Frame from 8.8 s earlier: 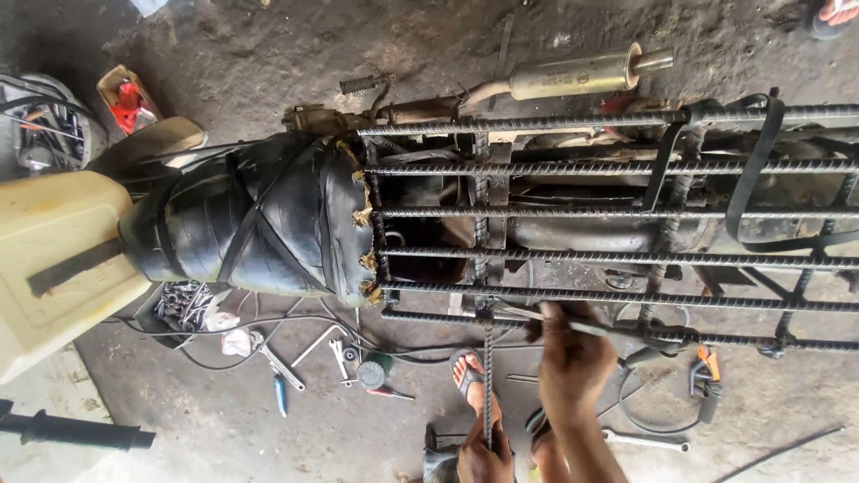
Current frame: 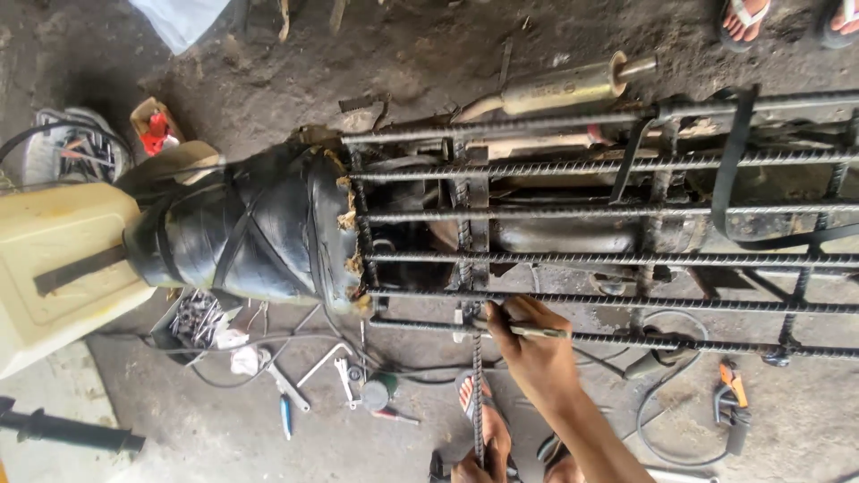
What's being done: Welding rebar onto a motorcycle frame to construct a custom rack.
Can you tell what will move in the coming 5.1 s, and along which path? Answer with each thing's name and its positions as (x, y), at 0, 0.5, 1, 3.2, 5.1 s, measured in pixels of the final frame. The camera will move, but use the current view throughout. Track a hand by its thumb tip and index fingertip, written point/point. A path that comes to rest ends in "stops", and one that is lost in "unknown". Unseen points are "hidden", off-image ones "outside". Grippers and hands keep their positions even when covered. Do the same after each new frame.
short ribbed rebar rod: hidden hidden (460, 399) hidden (479, 445)
flat metal file: (529, 330) (533, 337) (592, 443) (654, 363) (654, 363)
right hand: (496, 308)/(507, 326) (487, 309)/(502, 323) (551, 398)/(545, 395) (716, 398)/(721, 399) unknown

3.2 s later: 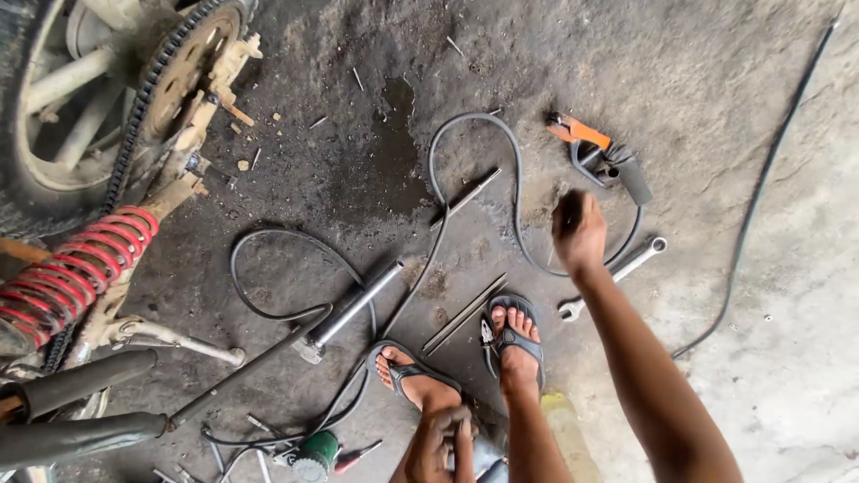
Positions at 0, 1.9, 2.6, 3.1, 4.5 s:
short ribbed rebar rod: hidden outside (243, 452) (237, 453) outside
orange and black electrode holder: (607, 148) hidden outside outside outside
left hand: (462, 450)/(442, 431) outside outside outside outside

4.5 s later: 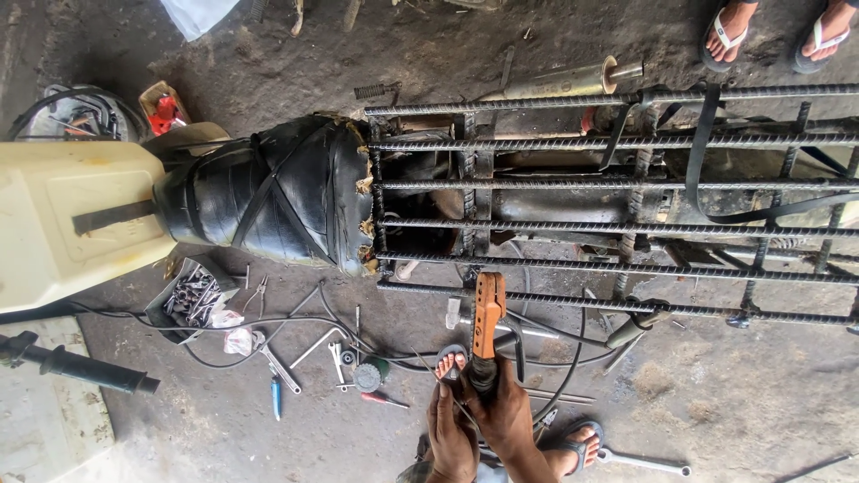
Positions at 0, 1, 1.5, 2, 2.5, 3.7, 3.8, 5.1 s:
thin welding electrode: (452, 398) (448, 392) (449, 392) (448, 386) (443, 381) (457, 383) stops

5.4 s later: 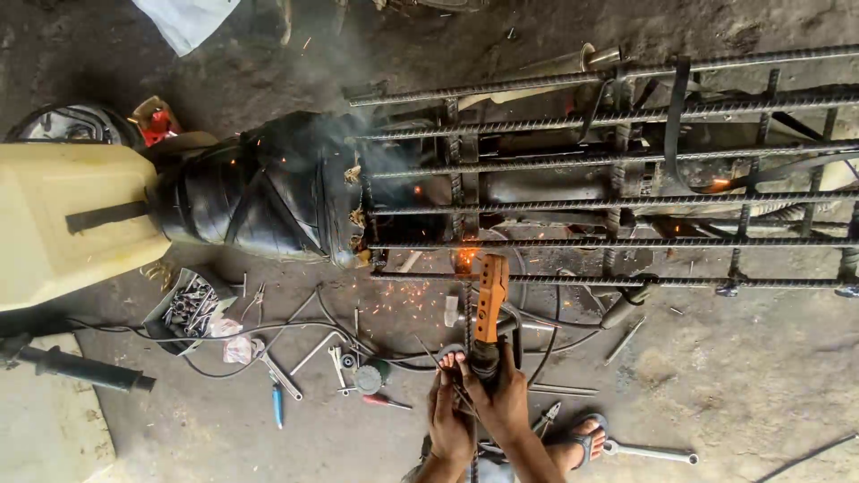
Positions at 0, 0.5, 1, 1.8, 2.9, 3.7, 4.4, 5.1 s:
short ribbed rebar rod: (467, 343) (469, 345) (469, 355) hidden hidden hidden (469, 459) outside
orange and black electrode holder: (486, 327) (482, 327) (482, 319) (478, 321) (477, 321) (472, 315) (611, 413) outside
thin welding electrode: (450, 378) (451, 380) (448, 370) (446, 367) (449, 369) (444, 359) hidden hidden
left hand: (442, 376)/(456, 358) (442, 377)/(457, 360) (447, 375)/(457, 355) (441, 368)/(459, 349) (443, 368)/(463, 357) (442, 358)/(460, 349) outside/(466, 469) outside
right hand: (463, 365)/(482, 349) (460, 365)/(480, 347) (457, 355)/(479, 335) (457, 357)/(480, 329) (458, 355)/(476, 329) (453, 346)/(473, 322) (617, 474)/(664, 415) outside

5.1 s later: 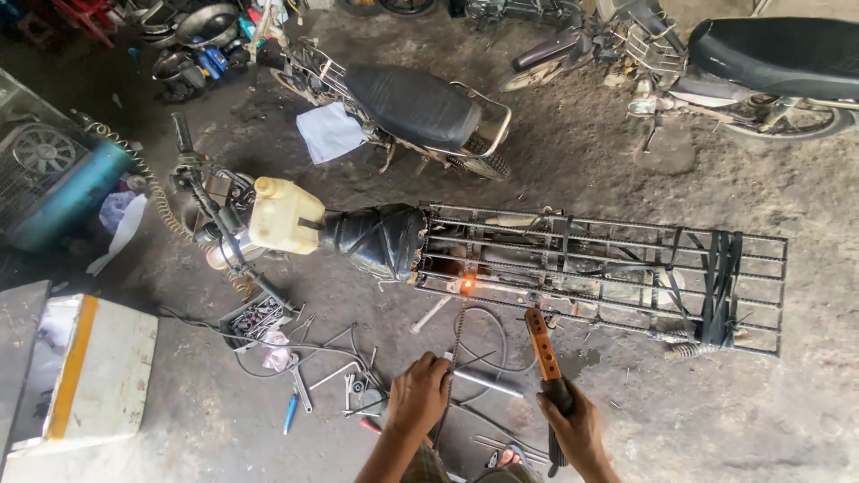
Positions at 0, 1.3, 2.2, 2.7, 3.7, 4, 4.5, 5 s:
orange and black electrode holder: (549, 369) (563, 388) (549, 412) (539, 423) (538, 427) (542, 418) (519, 399) (507, 383)
thin welding electrode: hidden (430, 335) (455, 324) (465, 330) (465, 327) (492, 337) (487, 320) (482, 315)
left hand: (448, 374)/(444, 370) (452, 341)/(454, 336) (458, 342)/(468, 333) (467, 349)/(476, 339) (473, 352)/(481, 345) (489, 358)/(490, 344) (524, 435)/(522, 415) (514, 412)/(512, 400)
right hand: (541, 398)/(553, 381) (548, 425)/(576, 371) (545, 438)/(578, 380) (547, 439)/(575, 390) (540, 447)/(569, 389) (528, 450)/(574, 392) (514, 425)/(552, 386) (505, 409)/(540, 371)

